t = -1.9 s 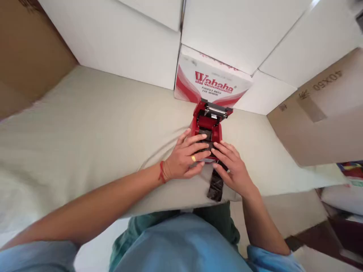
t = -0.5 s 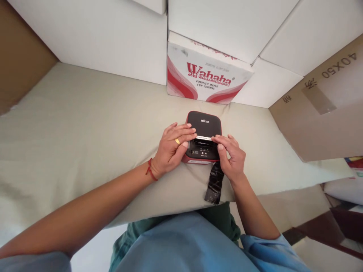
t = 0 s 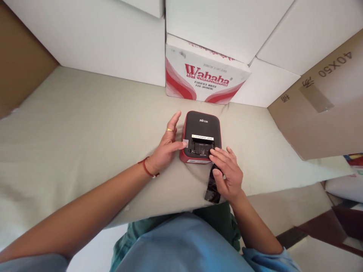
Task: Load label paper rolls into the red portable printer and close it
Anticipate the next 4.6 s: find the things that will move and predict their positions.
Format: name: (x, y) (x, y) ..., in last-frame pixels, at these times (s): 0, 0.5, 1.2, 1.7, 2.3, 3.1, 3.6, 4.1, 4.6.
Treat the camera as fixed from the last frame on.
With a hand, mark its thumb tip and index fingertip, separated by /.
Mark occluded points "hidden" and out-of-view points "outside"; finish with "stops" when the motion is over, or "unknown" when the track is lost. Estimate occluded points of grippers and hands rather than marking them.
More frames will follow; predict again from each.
black label paper roll: (198, 135) (198, 135) (200, 133) (201, 133) (202, 132) (239, 151) (244, 146) stops
black label paper roll: (213, 184) (213, 184) (213, 184) (213, 184) (213, 184) (213, 184) (258, 179) (205, 132) (201, 134)
left hand: (187, 142)/(180, 113) (187, 143)/(182, 112) (184, 136)/(184, 122) (181, 132)/(185, 125) (198, 164)/(197, 137) (199, 158)/(198, 140) (200, 160)/(198, 137) (201, 166)/(210, 152) (197, 160)/(207, 155)
right hand: (215, 169)/(206, 157) (215, 168)/(206, 157) (204, 133)/(200, 131) (208, 133)/(205, 128) (207, 127)/(203, 124) (245, 144)/(245, 140) (256, 185)/(243, 171) (204, 130)/(199, 123) (242, 99)/(239, 92)

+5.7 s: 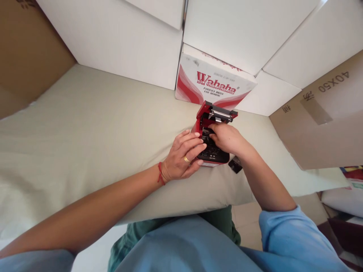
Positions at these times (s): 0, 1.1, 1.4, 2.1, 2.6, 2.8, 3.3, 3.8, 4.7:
black label paper roll: (209, 138) (211, 152) (211, 152) (211, 152) (211, 152) (211, 152) (211, 152) (206, 141) (242, 160)
left hand: (200, 161)/(208, 148) (200, 167)/(212, 164) (193, 153)/(204, 138) (190, 144)/(200, 141) (192, 146)/(194, 119) (195, 146)/(193, 117) (195, 148)/(193, 121) (194, 148)/(194, 121) (196, 137)/(196, 123)
right hand: (211, 134)/(208, 132) (237, 131)/(222, 130) (230, 142)/(217, 139) (221, 161)/(208, 153) (226, 163)/(213, 157) (226, 164)/(215, 157) (223, 166)/(216, 158) (213, 135)/(211, 136) (242, 157)/(236, 155)

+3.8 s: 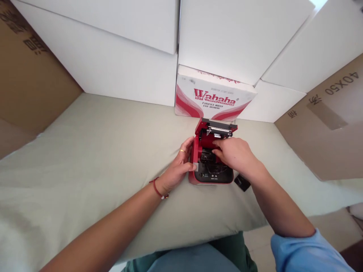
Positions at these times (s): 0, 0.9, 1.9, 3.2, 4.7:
black label paper roll: (243, 182) hidden (269, 178) (209, 158) hidden
black label paper roll: (209, 156) (249, 181) (227, 204) stops
left hand: (196, 167)/(195, 137) (196, 156)/(197, 139) (197, 154)/(197, 140) (193, 159)/(191, 146) (189, 164)/(201, 156)
right hand: (216, 150)/(214, 150) (249, 177)/(243, 173) (266, 177)/(262, 168) (214, 190)/(206, 172) (236, 165)/(224, 162)

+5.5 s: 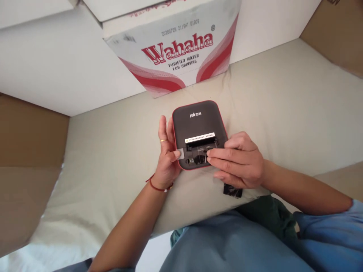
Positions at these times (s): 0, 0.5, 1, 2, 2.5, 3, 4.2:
red and black portable printer: (200, 135) (197, 127) stops
black label paper roll: hidden (200, 135) (198, 135) (260, 131) (265, 128) stops
black label paper roll: (233, 189) (233, 189) (233, 189) (233, 189) (216, 158) (201, 129) (199, 133)
left hand: (182, 152)/(164, 117) (182, 151)/(175, 120) (182, 152)/(176, 120) (181, 152)/(177, 120) (181, 152)/(177, 120) (178, 155)/(167, 125) (195, 165)/(203, 159)
right hand: (212, 174)/(207, 163) (205, 132)/(200, 136) (189, 120)/(198, 125) (250, 121)/(250, 128) unknown

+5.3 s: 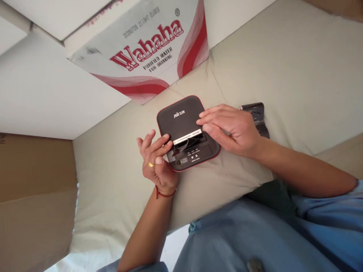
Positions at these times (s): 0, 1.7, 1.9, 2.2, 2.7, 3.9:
left hand: (156, 160)/(173, 146) (174, 156)/(164, 125) (171, 155)/(163, 127) (172, 155)/(163, 127) (172, 155)/(163, 127) (170, 152)/(164, 127)
right hand: (205, 128)/(198, 133) (190, 125)/(198, 125) (195, 121)/(198, 127) (200, 122)/(191, 120) (201, 124)/(197, 124) (200, 126)/(197, 125)

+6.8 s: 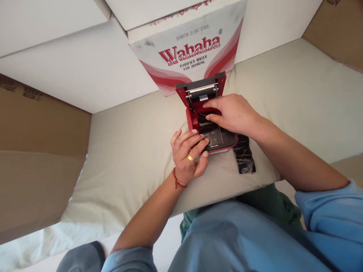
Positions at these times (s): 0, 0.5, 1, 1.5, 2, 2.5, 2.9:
red and black portable printer: (208, 117) (208, 117) (209, 124) stops
black label paper roll: (208, 121) (215, 136) stops
left hand: (203, 151)/(209, 142) (206, 153)/(213, 149) (205, 154)/(213, 149) (204, 154)/(214, 149) (202, 157)/(205, 142) (187, 143)/(196, 137) (188, 141)/(183, 117)
right hand: (209, 115)/(201, 112) (227, 64)/(215, 66) (232, 114)/(217, 122) (224, 122)/(214, 124) (226, 123)/(214, 124) (225, 129)/(214, 127) (224, 154)/(213, 150)

